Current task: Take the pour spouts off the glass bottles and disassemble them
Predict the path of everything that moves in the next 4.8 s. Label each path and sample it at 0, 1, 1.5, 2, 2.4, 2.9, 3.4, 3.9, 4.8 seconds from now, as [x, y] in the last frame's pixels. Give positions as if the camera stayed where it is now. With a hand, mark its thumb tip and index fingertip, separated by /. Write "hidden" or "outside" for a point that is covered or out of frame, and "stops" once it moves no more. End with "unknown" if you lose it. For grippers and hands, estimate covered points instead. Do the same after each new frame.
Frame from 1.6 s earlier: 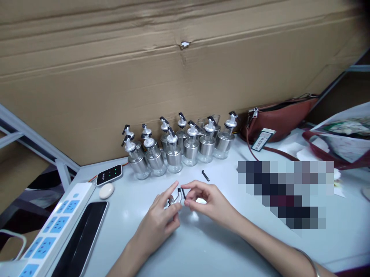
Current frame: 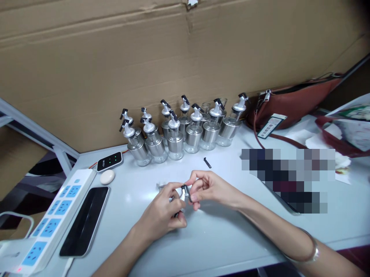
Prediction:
silver pour spout: [181, 195] [167, 180] [170, 180] [172, 181] [172, 183] [172, 181] [174, 180] [175, 179] [170, 184]
black spout lever: [188, 192] hidden hidden hidden hidden hidden hidden hidden [180, 177]
left hand: [176, 209]/[184, 210] [168, 189]/[171, 187] [170, 189]/[175, 186] [172, 191]/[178, 187] [172, 191]/[178, 187] [174, 191]/[178, 187] [172, 191]/[178, 188] [172, 191]/[179, 189] [164, 191]/[171, 183]

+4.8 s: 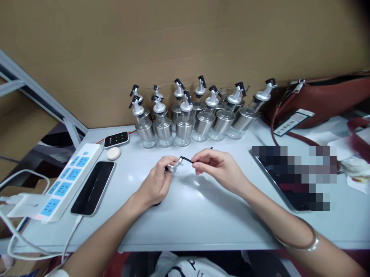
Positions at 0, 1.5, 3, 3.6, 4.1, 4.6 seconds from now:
silver pour spout: [175, 165] [177, 172] [182, 182] [183, 185] [185, 168] [251, 58]
black spout lever: [186, 159] [183, 171] [188, 182] [187, 187] [193, 166] hidden
left hand: [168, 171]/[177, 165] [181, 174]/[179, 174] [193, 203]/[182, 187] [195, 206]/[179, 193] [188, 202]/[181, 175] [173, 174]/[173, 181]
right hand: [192, 165]/[192, 164] [186, 172]/[189, 169] [187, 180]/[187, 177] [187, 188]/[189, 179] [192, 165]/[191, 163] [229, 69]/[237, 70]

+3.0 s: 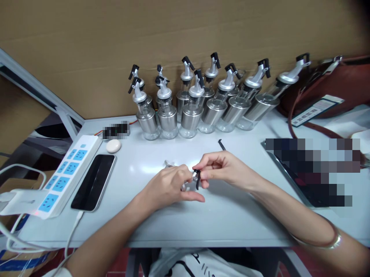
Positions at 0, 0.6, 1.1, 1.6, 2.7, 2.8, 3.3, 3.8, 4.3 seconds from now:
silver pour spout: [191, 178] [192, 182] [197, 166] [291, 17] [323, 98] hidden [251, 159] hidden [242, 152]
black spout lever: [198, 179] [197, 184] [208, 164] hidden hidden hidden hidden hidden [257, 135]
glass bottle with steel sleeve: hidden hidden hidden hidden hidden [225, 158] [209, 168] [210, 169] [212, 175]
left hand: [205, 203]/[192, 185] [207, 206]/[188, 191] [201, 203]/[193, 173] [181, 170]/[181, 178] [161, 164]/[160, 156] [160, 165]/[160, 153] [196, 183]/[201, 158] [192, 179]/[204, 164] [190, 177]/[203, 164]
right hand: [198, 177]/[196, 173] [198, 186]/[199, 175] [206, 160]/[203, 158] [253, 40]/[262, 42] unknown

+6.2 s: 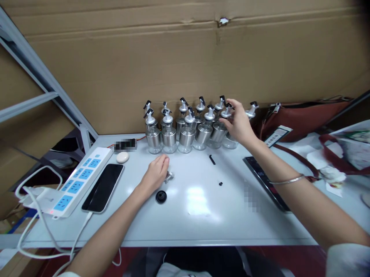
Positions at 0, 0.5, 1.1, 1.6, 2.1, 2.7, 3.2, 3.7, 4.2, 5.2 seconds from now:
silver pour spout: [169, 176] [179, 174] [189, 163] [197, 167] [194, 174] [195, 176] [195, 174] [196, 173] [197, 171] [197, 169]
small black spout cap: [220, 184] [220, 184] [220, 184] [220, 184] [220, 184] [211, 177] [201, 168] [200, 169] [200, 167] [202, 166]
left hand: [168, 159]/[170, 164] [177, 169]/[177, 166] [184, 172]/[180, 173] [188, 181]/[194, 169] [191, 186]/[192, 178] [192, 188]/[193, 181] [193, 188]/[194, 179] [193, 188]/[194, 179] [192, 186]/[195, 176] [186, 184]/[189, 167]

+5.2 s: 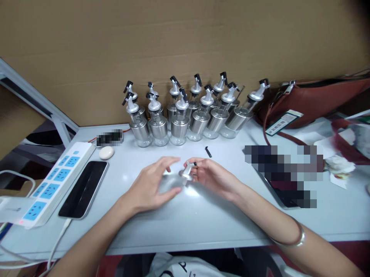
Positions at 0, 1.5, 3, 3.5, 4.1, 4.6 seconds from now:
silver pour spout: [187, 172] [185, 170] [179, 173] [178, 173] [178, 176] [178, 177]
left hand: [176, 185]/[179, 166] [179, 188]/[174, 180] [180, 184]/[181, 175] [176, 182]/[169, 186] [176, 187]/[172, 188] [173, 189]/[169, 188]
right hand: [194, 165]/[187, 165] [197, 165]/[189, 162] [181, 183]/[177, 172] [183, 184]/[179, 171] [183, 187]/[178, 174] [184, 189]/[177, 175]

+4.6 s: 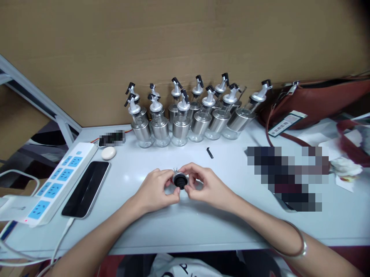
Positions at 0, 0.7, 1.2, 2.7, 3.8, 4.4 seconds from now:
small black spout cap: hidden hidden hidden [172, 164] [183, 166] [184, 164]
round black stopper: [180, 182] [180, 185] [182, 188] [175, 185] [183, 189] [184, 186]
black spout lever: [210, 152] [210, 152] [210, 152] [198, 154] [189, 167] [189, 166]
left hand: [174, 189]/[170, 189] [174, 192]/[170, 192] [175, 193]/[172, 193] [174, 185]/[182, 179] [180, 190]/[190, 185] [180, 190]/[190, 183]
right hand: [185, 190]/[179, 176] [187, 193]/[183, 183] [188, 196]/[188, 185] [201, 157]/[202, 159] [190, 173]/[197, 172] [188, 174]/[194, 172]

